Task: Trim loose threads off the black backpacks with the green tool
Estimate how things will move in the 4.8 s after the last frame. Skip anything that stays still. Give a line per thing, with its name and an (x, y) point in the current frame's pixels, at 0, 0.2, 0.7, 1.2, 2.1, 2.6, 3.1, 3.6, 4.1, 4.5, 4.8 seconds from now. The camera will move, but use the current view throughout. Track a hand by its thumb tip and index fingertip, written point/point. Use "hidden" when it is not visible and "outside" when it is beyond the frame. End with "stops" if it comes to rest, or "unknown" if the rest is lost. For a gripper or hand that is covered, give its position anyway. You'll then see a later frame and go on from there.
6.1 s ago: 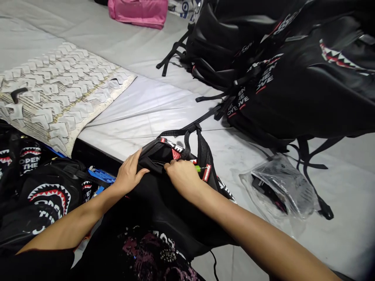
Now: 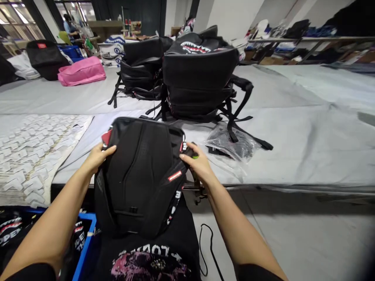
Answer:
green thread trimming tool: (195, 157) (184, 140) hidden hidden (171, 140) (184, 164) (176, 157) stops
black shark-print backpack: (142, 178) (141, 176) (148, 175) (143, 174) (135, 164) (135, 163) stops
left hand: (119, 148)/(116, 147) (106, 166)/(104, 164) (137, 146)/(135, 140) (160, 149)/(151, 145) (163, 165)/(160, 155) (163, 166)/(160, 164) stops
right hand: (181, 152)/(185, 141) (171, 143)/(174, 130) (169, 157)/(171, 145) (173, 158)/(173, 146) (173, 140)/(172, 137) (175, 162)/(177, 160) (167, 156)/(168, 160) stops

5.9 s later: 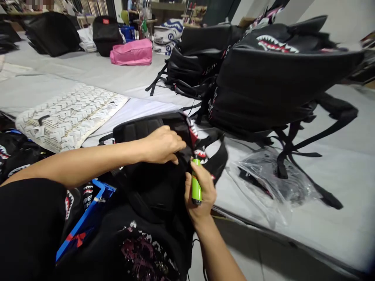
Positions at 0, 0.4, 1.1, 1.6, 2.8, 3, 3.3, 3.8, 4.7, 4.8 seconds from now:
green thread trimming tool: (196, 182) (186, 182) (181, 177) (184, 169) (181, 171) (179, 171) (180, 171) (177, 169) (167, 169) (167, 168)
black shark-print backpack: (155, 168) (171, 203) (169, 186) (170, 181) (166, 181) (166, 181) (166, 183) (166, 183) (171, 188) (173, 186)
left hand: (177, 158)/(175, 149) (172, 175)/(167, 168) (168, 162)/(182, 139) (168, 163)/(186, 142) (176, 164)/(187, 142) (176, 164)/(187, 143) (175, 163)/(186, 143) (172, 161)/(186, 143) (153, 163)/(175, 140) (153, 161)/(174, 142)
right hand: (188, 174)/(192, 162) (181, 178)/(176, 168) (170, 180)/(171, 167) (177, 170)/(176, 162) (177, 171)/(173, 167) (175, 171)/(172, 168) (175, 171)/(173, 168) (174, 169)/(172, 166) (164, 168)/(161, 163) (164, 168)/(161, 164)

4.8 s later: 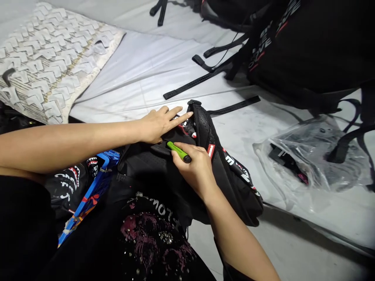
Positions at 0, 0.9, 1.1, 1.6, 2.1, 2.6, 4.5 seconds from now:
green thread trimming tool: (179, 151) (169, 150) (170, 150) (170, 151) (169, 151) (165, 149) (354, 201)
black shark-print backpack: (185, 172) (183, 169) (179, 170) (174, 170) (176, 169) (172, 167) (179, 172)
left hand: (159, 139)/(191, 113) (154, 134)/(178, 103) (155, 134)/(177, 104) (154, 135)/(178, 104) (154, 135)/(176, 107) (154, 133)/(175, 106) (172, 128)/(179, 100)
right hand: (174, 151)/(171, 145) (165, 150)/(162, 144) (165, 150)/(161, 144) (167, 152)/(159, 143) (164, 151)/(159, 142) (162, 148)/(158, 142) (318, 176)/(304, 172)

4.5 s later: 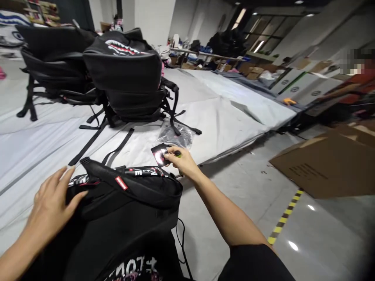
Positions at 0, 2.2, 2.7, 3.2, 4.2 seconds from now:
green thread trimming tool: (176, 154) (131, 170) (131, 231) (121, 184) (118, 123)
black shark-print backpack: (114, 215) (115, 214) (70, 201) (36, 142) (87, 117)
left hand: (82, 189)/(73, 168) (73, 221)/(61, 213) unknown
right hand: (162, 154)/(161, 155) (115, 185)/(114, 189) (116, 258)/(94, 229) (116, 190)/(106, 183) (118, 126)/(114, 117)

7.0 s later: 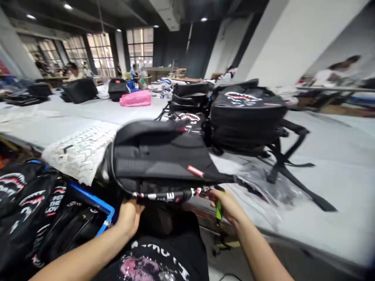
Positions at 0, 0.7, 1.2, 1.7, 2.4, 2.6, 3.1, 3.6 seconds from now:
green thread trimming tool: (219, 210) (217, 197) (216, 190) hidden hidden hidden (232, 192) (227, 189)
black shark-print backpack: (161, 164) (162, 190) (173, 193) (160, 191) (168, 188) (171, 194) (176, 185) (176, 181)
left hand: (140, 184)/(143, 187) (151, 167)/(140, 159) (153, 166)/(145, 165) (177, 175)/(176, 171) (187, 163)/(181, 156) (190, 179)/(188, 169) (197, 191)/(202, 182) (197, 192)/(199, 188)
right hand: (206, 190)/(208, 182) (184, 194)/(182, 190) (215, 192)/(219, 180) (187, 174)/(181, 160) (197, 174)/(197, 164) (199, 177)/(199, 167) (222, 181)/(225, 179) (219, 186)/(222, 183)

